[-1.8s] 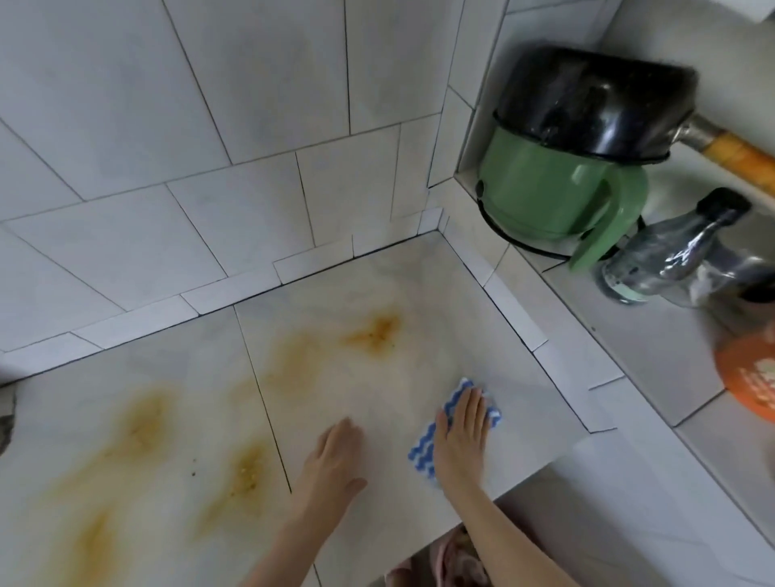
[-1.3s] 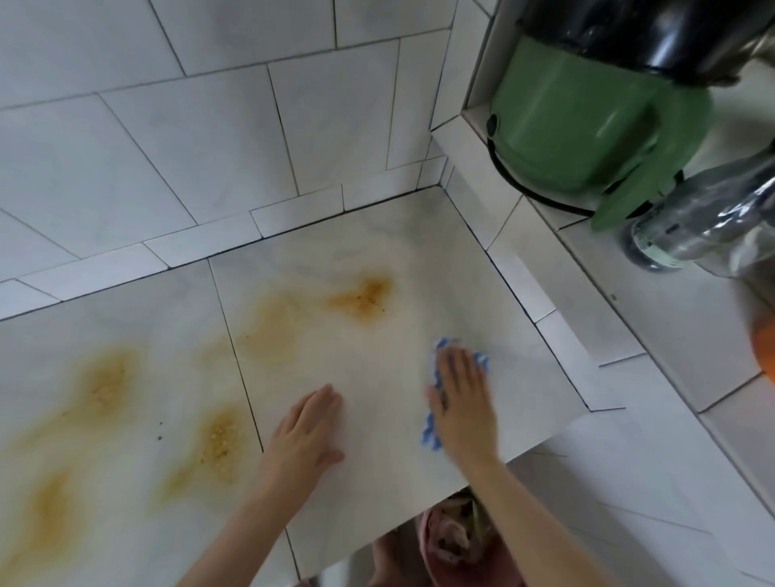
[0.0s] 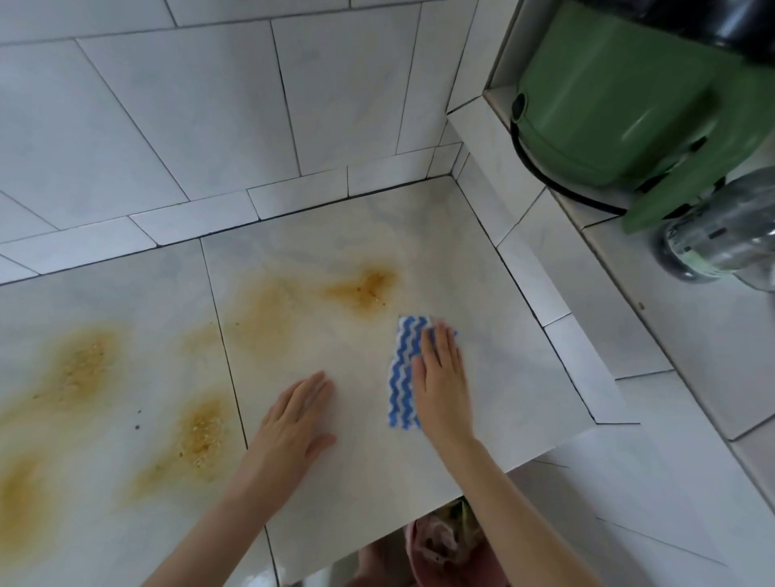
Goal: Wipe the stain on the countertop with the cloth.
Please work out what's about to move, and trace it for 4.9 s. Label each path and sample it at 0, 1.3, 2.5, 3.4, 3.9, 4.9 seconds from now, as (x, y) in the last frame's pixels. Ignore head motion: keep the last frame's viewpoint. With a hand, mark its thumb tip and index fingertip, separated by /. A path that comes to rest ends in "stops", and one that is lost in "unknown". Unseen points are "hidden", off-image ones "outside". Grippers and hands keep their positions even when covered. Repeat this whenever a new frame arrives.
blue and white wavy-striped cloth: (419, 373) (435, 439) (493, 314) (435, 269) (439, 293) (439, 296)
left hand: (334, 429)/(326, 383) (344, 431)/(329, 387) (332, 411)/(324, 365) (329, 410)/(323, 365) (327, 418)/(323, 366) (323, 435)/(321, 382)
right hand: (416, 354)/(426, 330) (415, 435)/(417, 396) (472, 306)/(492, 283) (417, 266)/(427, 236) (422, 297)/(424, 261) (415, 297)/(429, 262)

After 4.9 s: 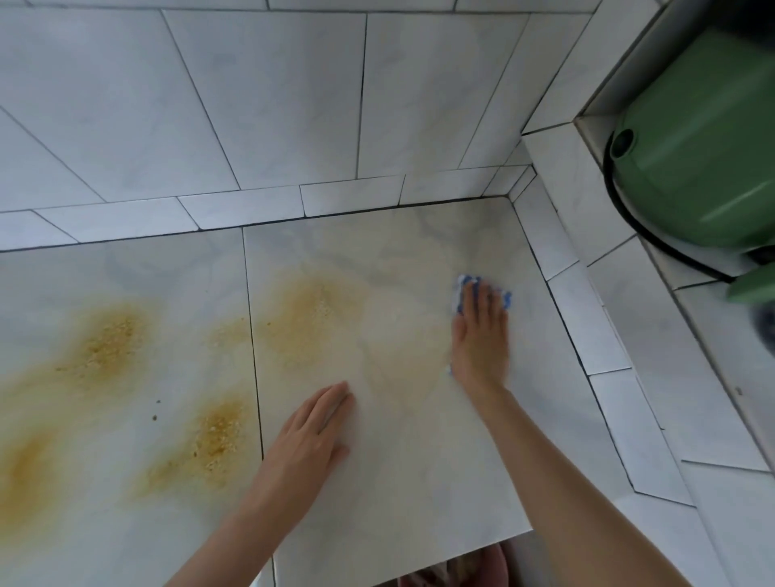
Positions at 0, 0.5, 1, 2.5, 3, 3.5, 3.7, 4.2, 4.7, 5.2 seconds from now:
blue and white wavy-striped cloth: (480, 324) (493, 333) (420, 309) (458, 234) (423, 257) (454, 246) (361, 261) (493, 261) (360, 343) (412, 373)
left hand: (341, 455)/(346, 399) (346, 445)/(347, 398) (340, 393)/(344, 373) (240, 269)/(240, 250) (246, 277)/(240, 251) stops
right hand: (454, 321)/(474, 286) (472, 343)/(479, 298) (400, 303)/(400, 272) (442, 223)/(464, 200) (396, 272)/(400, 233) (430, 271)/(438, 219) (339, 254)/(339, 220) (482, 305)/(481, 256) (337, 343)/(332, 304) (393, 360)/(406, 330)

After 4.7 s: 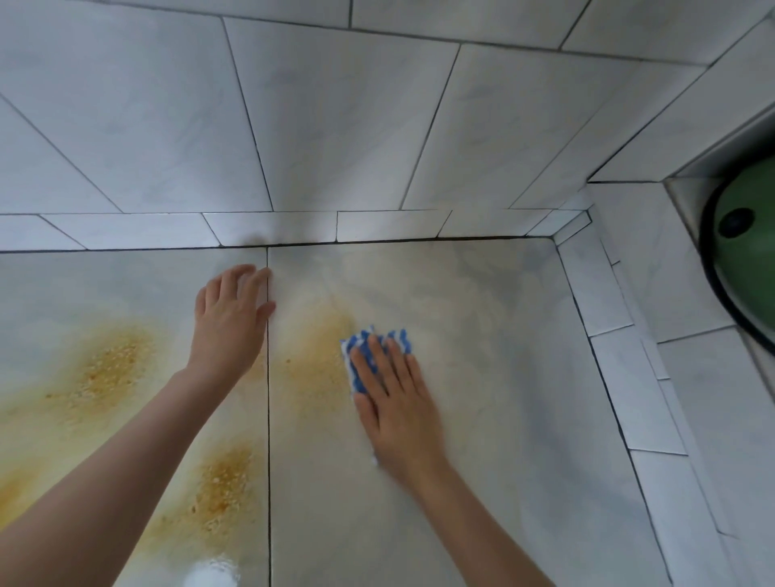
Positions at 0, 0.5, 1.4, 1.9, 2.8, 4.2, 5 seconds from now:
blue and white wavy-striped cloth: (386, 392) (440, 432) (420, 353) (295, 396) (285, 420) (333, 436) (444, 326)
left hand: (265, 305)/(260, 274) (265, 306)/(260, 275) (259, 301)/(259, 262) (248, 300)/(253, 261) stops
right hand: (361, 390)/(358, 345) (420, 415)/(435, 379) (400, 339)/(423, 303) (269, 388)/(273, 346) (261, 428)/(257, 382) (308, 421)/(321, 376) (425, 314)/(449, 280)

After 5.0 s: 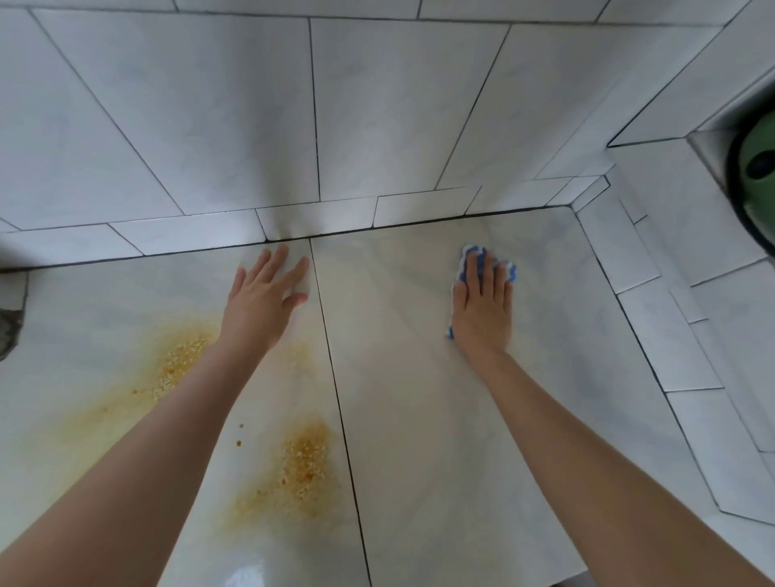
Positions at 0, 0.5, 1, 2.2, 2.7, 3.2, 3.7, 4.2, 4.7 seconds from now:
blue and white wavy-striped cloth: (482, 297) (371, 357) (431, 264) (361, 356) (437, 422) (321, 491) (344, 479) (184, 558) (234, 500)
left hand: (303, 289)/(303, 252) (304, 288)/(303, 251) (304, 288)/(303, 252) (303, 288)/(302, 252) (271, 354)/(273, 314) (136, 510)/(137, 460) outside outside outside
right hand: (463, 288)/(482, 254) (350, 362)/(339, 328) (410, 253)/(424, 222) (340, 356)/(334, 318) (413, 412)/(419, 371) (292, 488)/(298, 436) (319, 471)/(335, 423) (149, 561)/(159, 498) (195, 495)/(230, 436)

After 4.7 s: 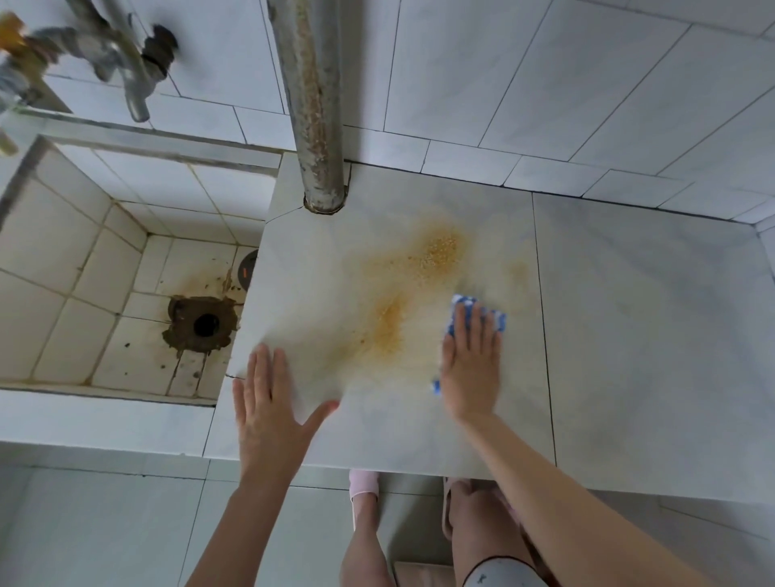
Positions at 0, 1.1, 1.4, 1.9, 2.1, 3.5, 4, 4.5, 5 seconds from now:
blue and white wavy-striped cloth: (469, 346) (421, 309) (418, 350) (495, 286) (434, 297) (448, 283) (428, 212) (403, 297) (385, 234)
left hand: (337, 400)/(277, 354) (313, 361)/(280, 333) (307, 313)/(294, 282) (311, 297)/(297, 264) (311, 298)/(298, 265) (305, 288)/(296, 257) (301, 285)/(296, 256) stops
right hand: (454, 329)/(465, 307) (403, 298)/(406, 278) (402, 345)/(399, 314) (474, 277)/(488, 244) (413, 286)/(412, 259) (428, 288)/(426, 257) (407, 217)/(413, 178) (389, 300)/(373, 277) (366, 230)/(363, 208)

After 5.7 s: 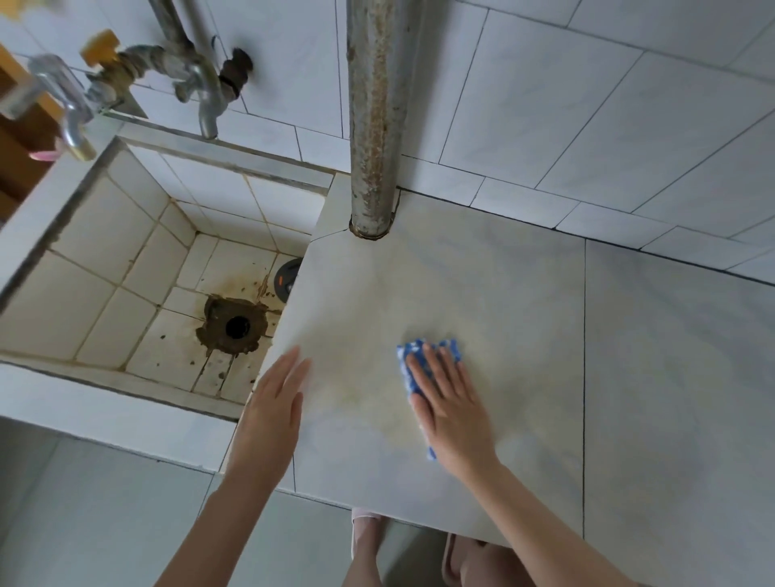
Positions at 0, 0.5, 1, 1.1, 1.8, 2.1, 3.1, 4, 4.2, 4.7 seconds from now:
blue and white wavy-striped cloth: (438, 396) (364, 391) (452, 431) (472, 444) (292, 422) (284, 423) (270, 399) (294, 383) (301, 388) (267, 417)
left hand: (297, 394)/(305, 363) (256, 433)/(268, 402) (251, 455)/(262, 417) (253, 453)/(262, 416) (207, 450)/(216, 415) (233, 444)/(246, 416) (261, 427)/(258, 422) (282, 373)/(287, 370) (263, 397)/(269, 385) (189, 439)/(146, 409)
right hand: (421, 390)/(417, 355) (340, 379)/(342, 345) (436, 420)/(439, 388) (458, 438)/(460, 403) (263, 410)/(269, 374) (298, 452)/(288, 420) (312, 419)/(313, 415) (327, 372)/(323, 369) (326, 382)/(316, 360) (249, 433)/(250, 393)

